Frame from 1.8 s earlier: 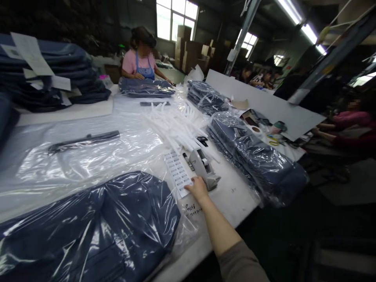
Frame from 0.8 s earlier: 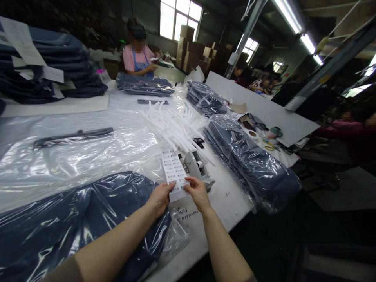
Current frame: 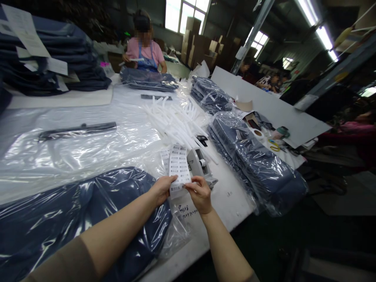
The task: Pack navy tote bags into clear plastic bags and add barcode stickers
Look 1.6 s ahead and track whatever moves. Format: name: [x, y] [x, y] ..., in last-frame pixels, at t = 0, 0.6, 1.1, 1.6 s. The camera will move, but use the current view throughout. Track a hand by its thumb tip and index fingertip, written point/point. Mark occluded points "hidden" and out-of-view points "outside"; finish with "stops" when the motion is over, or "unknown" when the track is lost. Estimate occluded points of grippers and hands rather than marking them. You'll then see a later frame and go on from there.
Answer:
small barcode sticker: [186, 185] [168, 185] [23, 256] [31, 252]
navy tote bag in clear plastic: [88, 219] outside outside outside
left hand: [179, 177]/[181, 176] [149, 262]/[154, 253] outside outside/[23, 260]
right hand: [188, 187]/[185, 186] [170, 186]/[173, 179] [25, 252]/[42, 230] [40, 248]/[53, 229]

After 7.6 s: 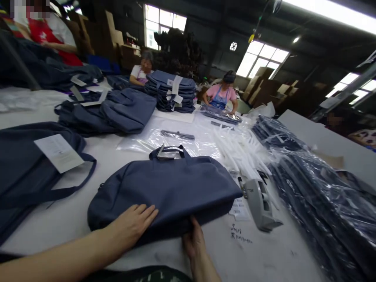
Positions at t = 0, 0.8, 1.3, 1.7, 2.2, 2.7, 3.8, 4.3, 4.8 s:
navy tote bag: [166, 192] [160, 198] [156, 198] [182, 163] [154, 158] [158, 217] [151, 228] [161, 212] [173, 195]
left hand: [136, 225]/[157, 214] [127, 256]/[153, 235] [123, 253]/[152, 233] [176, 217]/[182, 192] [84, 176]/[110, 165] [81, 271]/[97, 239] outside/[124, 264] unknown
right hand: [191, 213]/[189, 211] [209, 208]/[209, 197] [189, 214]/[188, 212] [202, 152]/[208, 150] [166, 181]/[160, 168] [143, 258]/[139, 244] [196, 272]/[189, 253] unknown

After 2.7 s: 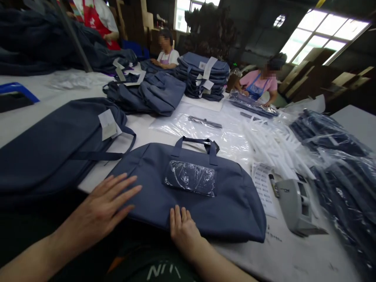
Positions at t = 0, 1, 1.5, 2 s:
navy tote bag: [188, 192] [180, 200] [192, 188] [205, 175]
left hand: [137, 214]/[148, 194] [150, 238]/[159, 221] unknown
right hand: [176, 222]/[172, 210] [221, 248]/[216, 230] unknown

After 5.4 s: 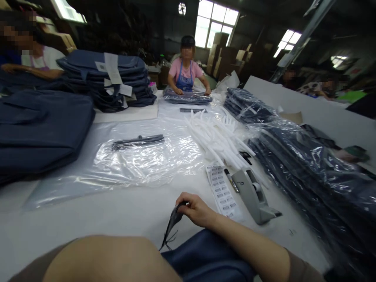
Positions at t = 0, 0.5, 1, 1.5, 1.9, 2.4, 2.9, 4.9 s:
navy tote bag: [206, 260] [153, 273] outside outside outside outside outside outside
square black hang tag: [175, 215] [165, 197] [157, 190] [153, 184] [155, 186] [155, 186] [153, 186] hidden
narrow black and white barcode hang tag: hidden hidden [167, 209] [174, 205] [171, 199] [170, 207] [174, 196] hidden
right hand: [175, 211]/[174, 209] [167, 201]/[172, 182] [176, 203]/[174, 207] [183, 202]/[182, 206] [177, 199]/[179, 200] [182, 203]/[177, 204] [182, 193]/[188, 199] outside

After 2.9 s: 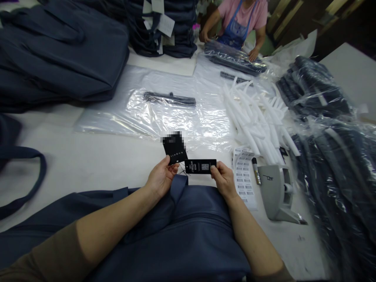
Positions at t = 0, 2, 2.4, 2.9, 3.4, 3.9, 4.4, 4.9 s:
navy tote bag: [167, 235] outside [161, 258] [149, 220] [142, 229] [145, 233] [151, 193] [151, 193]
left hand: [169, 157]/[172, 158] [146, 141]/[149, 138] [178, 265]/[170, 247] [157, 163]/[157, 171] unknown
right hand: [211, 166]/[214, 174] [220, 272]/[213, 274] [225, 262]/outside [206, 174]/[203, 192] [202, 190]/[203, 185] [208, 180]/[210, 181] [198, 145]/[198, 133] [192, 144]/[190, 142]

